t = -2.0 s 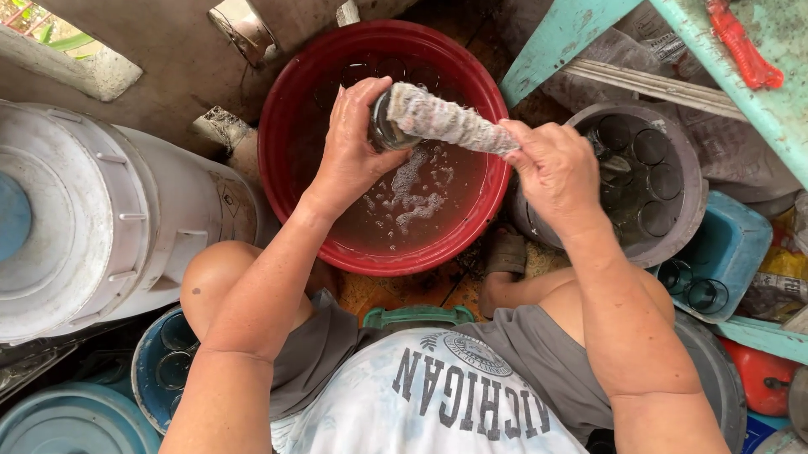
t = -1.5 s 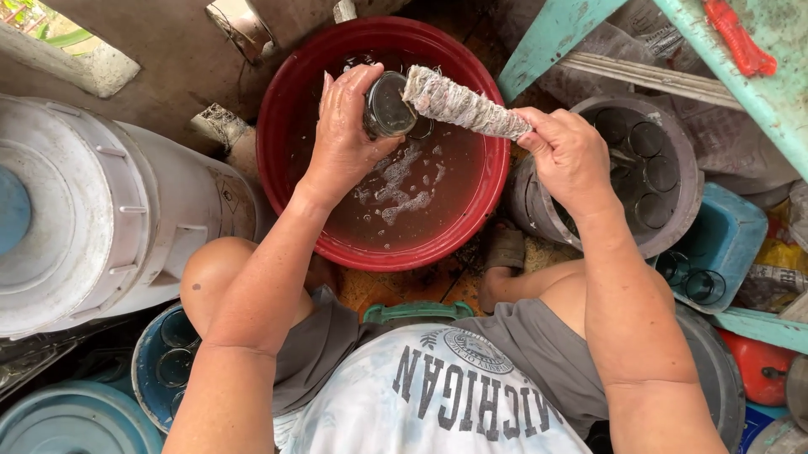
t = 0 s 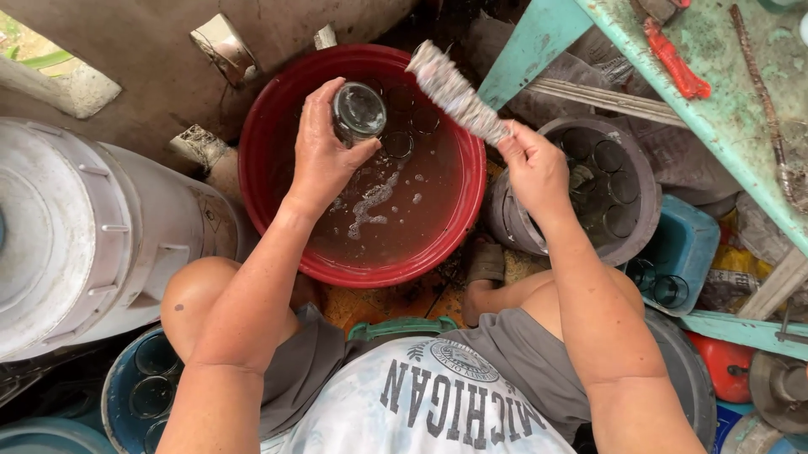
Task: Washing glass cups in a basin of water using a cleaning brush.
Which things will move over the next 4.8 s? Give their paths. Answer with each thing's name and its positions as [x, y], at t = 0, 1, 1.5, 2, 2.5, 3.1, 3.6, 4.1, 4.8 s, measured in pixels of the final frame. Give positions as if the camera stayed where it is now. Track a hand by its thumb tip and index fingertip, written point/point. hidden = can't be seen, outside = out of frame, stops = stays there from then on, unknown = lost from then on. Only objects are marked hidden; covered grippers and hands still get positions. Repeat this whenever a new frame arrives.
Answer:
clear drinking glass: [359, 112] [371, 126] [381, 142] [376, 133] [393, 169] [378, 162] [358, 131] [353, 136] [382, 159]
cloth-wrapped cleaning brush: [465, 101] [432, 145] [432, 139] [429, 124] [399, 135] [421, 117] [384, 187] [421, 145] [412, 116]
left hand: [377, 142]/[343, 80] [395, 165]/[367, 94] [404, 173]/[379, 100] [400, 173]/[369, 98] [359, 129]/[382, 116] [339, 110]/[381, 113] [317, 96]/[353, 104] [313, 99]/[348, 100] [340, 113]/[358, 110]
right hand: [504, 138]/[500, 121] [475, 161]/[474, 143] [473, 160]/[470, 141] [461, 166]/[463, 133] [439, 156]/[436, 124] [443, 146]/[440, 120] [422, 192]/[421, 166] [448, 166]/[448, 141] [435, 142]/[439, 119]

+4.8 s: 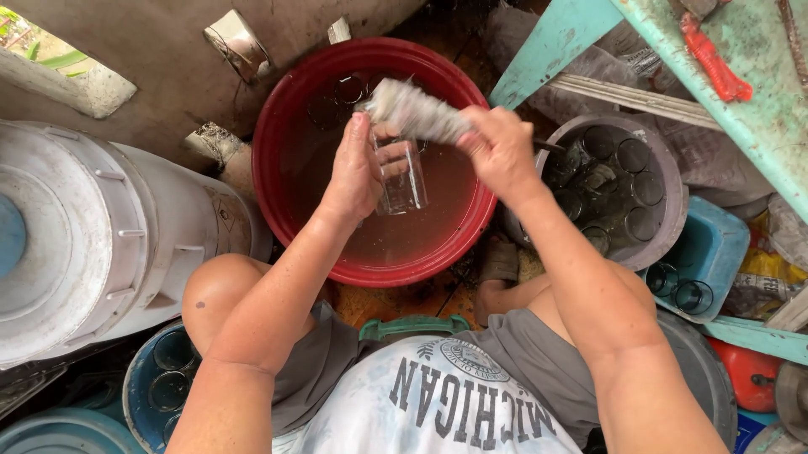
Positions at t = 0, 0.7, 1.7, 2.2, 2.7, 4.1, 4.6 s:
clear drinking glass: [398, 161] [385, 143] [399, 160] [371, 127] [390, 148] [359, 118] [351, 112]
cloth-wrapped cleaning brush: [429, 119] [408, 171] [415, 138] [412, 178] [448, 108] [420, 176] [416, 173]
left hand: [355, 115]/[373, 111] [356, 109]/[381, 107] [353, 109]/[386, 110] [320, 97]/[369, 93] [352, 107]/[380, 103] [322, 97]/[344, 94] [305, 93]/[338, 87]
right hand: [452, 145]/[457, 121] [439, 179]/[439, 154] [437, 164]/[435, 145] [453, 180]/[444, 166] [468, 137]/[468, 119] [455, 182]/[443, 165] [451, 184]/[439, 168]

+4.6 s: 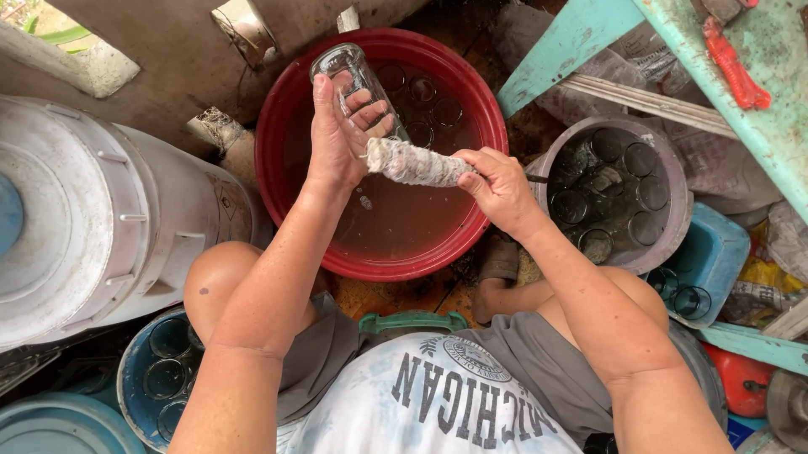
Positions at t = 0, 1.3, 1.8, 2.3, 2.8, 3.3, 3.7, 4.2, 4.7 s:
clear drinking glass: [361, 101] [398, 132] [402, 145] [406, 151] [402, 150] [399, 137] [405, 146] [409, 151] [391, 123]
cloth-wrapped cleaning brush: [425, 166] [417, 153] [452, 111] [435, 134] [435, 143] [459, 121] [455, 113] [450, 110] [411, 188]
left hand: [316, 79]/[348, 74] [361, 102]/[394, 98] [363, 101]/[397, 99] [379, 102]/[400, 99] [376, 103]/[398, 96] [370, 100]/[394, 92] [368, 103]/[398, 99] [373, 108]/[402, 106] [367, 97]/[384, 90]
right hand: [462, 179]/[448, 163] [451, 167]/[447, 139] [477, 136]/[472, 120] [465, 149]/[454, 145] [471, 161]/[453, 147] [489, 147]/[481, 119] [480, 139]/[475, 112] [473, 133]/[468, 109] [453, 177]/[438, 158]

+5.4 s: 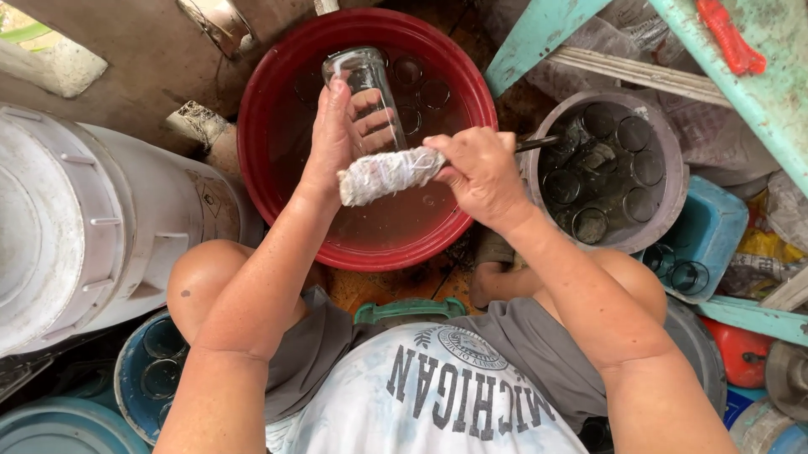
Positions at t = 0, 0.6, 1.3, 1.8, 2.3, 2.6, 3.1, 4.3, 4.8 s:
clear drinking glass: [366, 107] [368, 120] [389, 136] [374, 107] [388, 129] [390, 132] [377, 124] [387, 137] [373, 125]
cloth-wrapped cleaning brush: [400, 172] [430, 117] [430, 83] [402, 168] [421, 125] [388, 151] [417, 135] [433, 77] [397, 134]
left hand: [337, 84]/[349, 73] [327, 85]/[361, 75] [352, 99]/[393, 97] [338, 87]/[369, 80] [360, 94]/[380, 85] [362, 102]/[386, 93] [356, 95]/[370, 82] [361, 100]/[382, 93] [334, 93]/[378, 93]
right hand: [439, 166]/[433, 137] [452, 139]/[442, 121] [452, 109]/[444, 90] [440, 168]/[429, 144] [455, 134]/[442, 117] [418, 148]/[416, 114] [449, 146]/[439, 125] [448, 113]/[445, 90] [430, 147]/[412, 130]

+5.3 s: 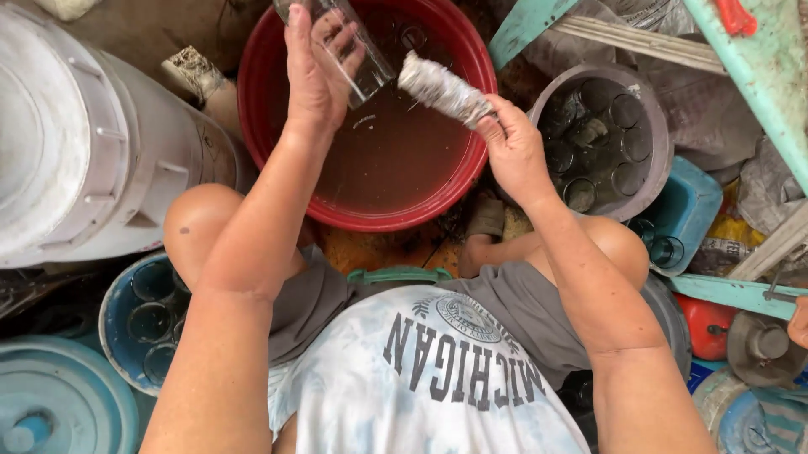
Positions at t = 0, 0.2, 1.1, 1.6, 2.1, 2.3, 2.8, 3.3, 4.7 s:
clear drinking glass: [338, 45] [342, 65] [357, 171] [341, 113] outside outside [379, 2] [382, 18] [384, 21]
cloth-wrapped cleaning brush: [452, 95] [474, 81] [460, 66] [445, 87] [441, 90] [432, 95] [407, 73] [402, 49] [409, 50]
left hand: [292, 13]/[313, 1] [329, 40]/[306, 28] [344, 143]/[328, 167] [344, 96]/[304, 107] outside outside outside outside outside
right hand: [481, 117]/[469, 98] [485, 116]/[489, 98] [459, 110]/[462, 99] [454, 125]/[459, 110] [461, 130]/[470, 104] [457, 135]/[461, 105] [437, 132]/[437, 95] [445, 100]/[438, 82] [441, 95]/[441, 75]

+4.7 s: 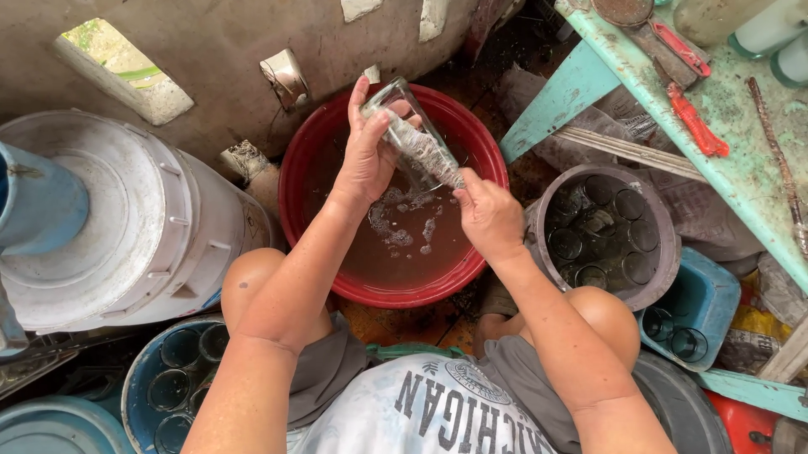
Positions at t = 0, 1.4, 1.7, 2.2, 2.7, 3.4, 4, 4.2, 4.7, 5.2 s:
clear drinking glass: [407, 135] [388, 138] [393, 140] [387, 127] [396, 134] [389, 135] [402, 134] [388, 132] [381, 126] [393, 139]
cloth-wrapped cleaning brush: [427, 155] [395, 162] [401, 164] [403, 161] [405, 156] [405, 158] [415, 151] [392, 160] stops
left hand: [384, 113]/[370, 85] [334, 105]/[381, 98] [354, 107]/[375, 103] [346, 101]/[373, 98] [357, 104]/[380, 100] [344, 109]/[382, 103] [345, 113]/[381, 101] [334, 105]/[381, 97] [323, 101]/[362, 91] [339, 112]/[382, 108]
right hand: [454, 191]/[454, 175] [429, 207]/[411, 208] [429, 205]/[422, 194] [431, 204]/[421, 195] [430, 202]/[424, 193] [435, 197]/[429, 191] [442, 188]/[448, 176] [424, 210]/[411, 210] [425, 209]/[412, 211] [427, 206]/[417, 209]

